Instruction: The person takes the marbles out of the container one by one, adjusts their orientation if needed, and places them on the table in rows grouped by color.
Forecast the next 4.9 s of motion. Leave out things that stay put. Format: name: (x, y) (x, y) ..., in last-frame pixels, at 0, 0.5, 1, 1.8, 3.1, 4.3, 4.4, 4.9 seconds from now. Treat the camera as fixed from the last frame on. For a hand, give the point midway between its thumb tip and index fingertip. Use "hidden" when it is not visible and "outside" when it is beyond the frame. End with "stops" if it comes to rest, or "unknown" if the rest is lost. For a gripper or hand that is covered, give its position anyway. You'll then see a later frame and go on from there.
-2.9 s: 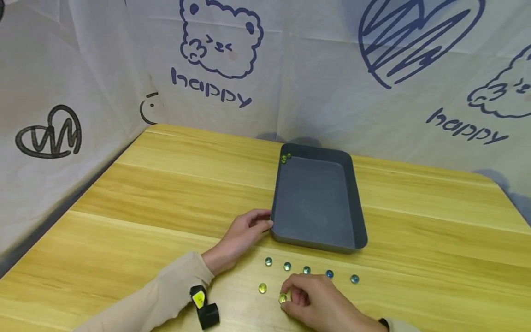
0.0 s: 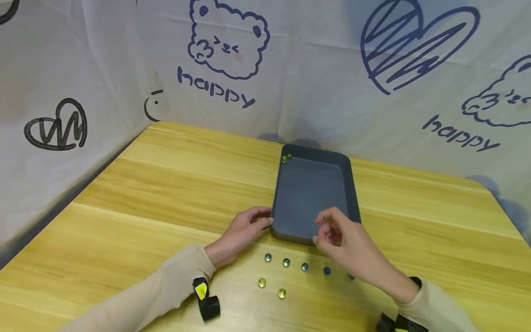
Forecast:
right hand: (311, 228) (323, 201) (330, 171) (327, 155) (296, 153) (286, 158) (286, 159) (284, 162)

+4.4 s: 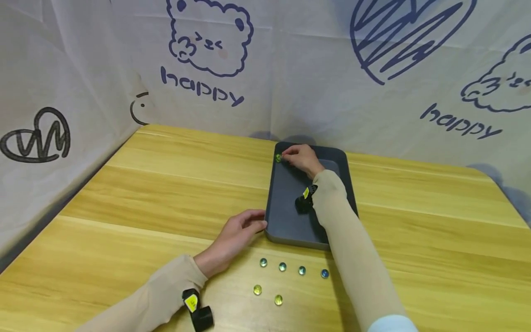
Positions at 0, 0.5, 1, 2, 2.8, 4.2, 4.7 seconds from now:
yellow glass marble: (279, 160) (279, 160) (279, 158) (279, 157) (283, 152) (293, 153) (298, 156)
right hand: (279, 157) (278, 160) (275, 163) (277, 159) (279, 152) (287, 156) (291, 158)

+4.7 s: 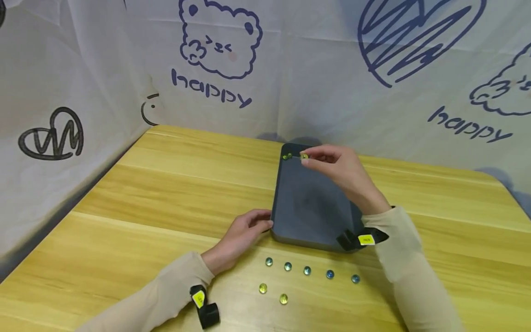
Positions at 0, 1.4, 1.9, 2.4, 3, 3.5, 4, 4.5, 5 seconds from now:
yellow glass marble: (304, 157) (310, 193) (304, 203) (305, 214) (306, 232) (306, 245) (309, 251) (307, 263) (307, 277)
right hand: (298, 159) (303, 194) (298, 205) (299, 214) (300, 231) (299, 243) (301, 249) (301, 261) (301, 272)

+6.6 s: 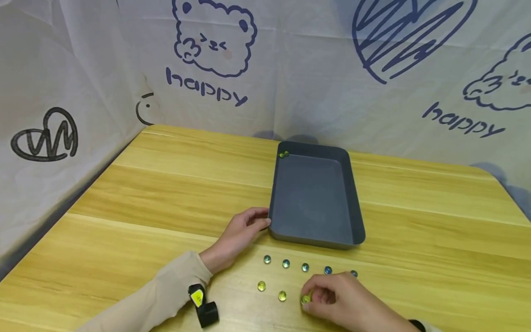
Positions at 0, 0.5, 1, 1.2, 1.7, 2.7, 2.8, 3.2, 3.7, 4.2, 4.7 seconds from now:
right hand: (298, 297) (297, 298) (296, 291) (296, 291) (298, 291) (296, 291) (296, 291) (296, 289) (298, 286) (307, 279) (325, 234)

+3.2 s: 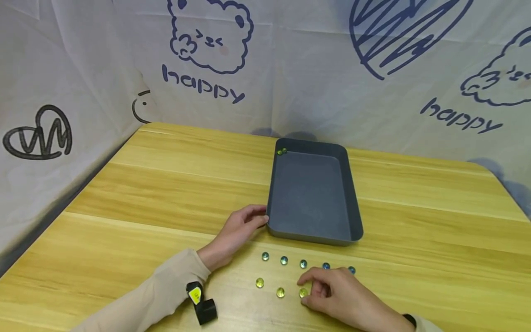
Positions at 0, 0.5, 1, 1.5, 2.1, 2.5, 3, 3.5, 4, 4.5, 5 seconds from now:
right hand: (294, 287) (296, 284) (306, 277) (323, 231) (327, 187) (322, 163) (301, 148) (291, 152) (285, 152) (280, 156) (277, 157)

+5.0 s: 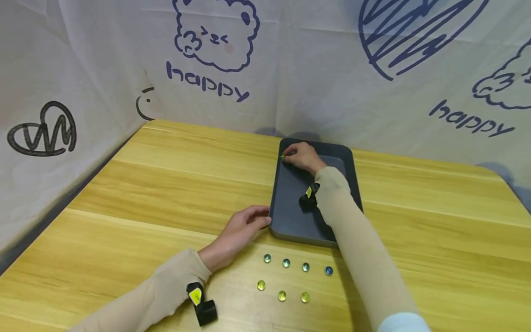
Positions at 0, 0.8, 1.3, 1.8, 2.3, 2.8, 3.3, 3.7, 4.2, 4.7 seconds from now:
yellow glass marble: (283, 158) (284, 158) (285, 156) (288, 152) (292, 144) (293, 150) (316, 153) (319, 152) (332, 151) (327, 173)
right hand: (281, 157) (281, 158) (281, 158) (284, 152) (287, 146) (288, 151) (309, 156) (311, 155) (323, 154) (318, 175)

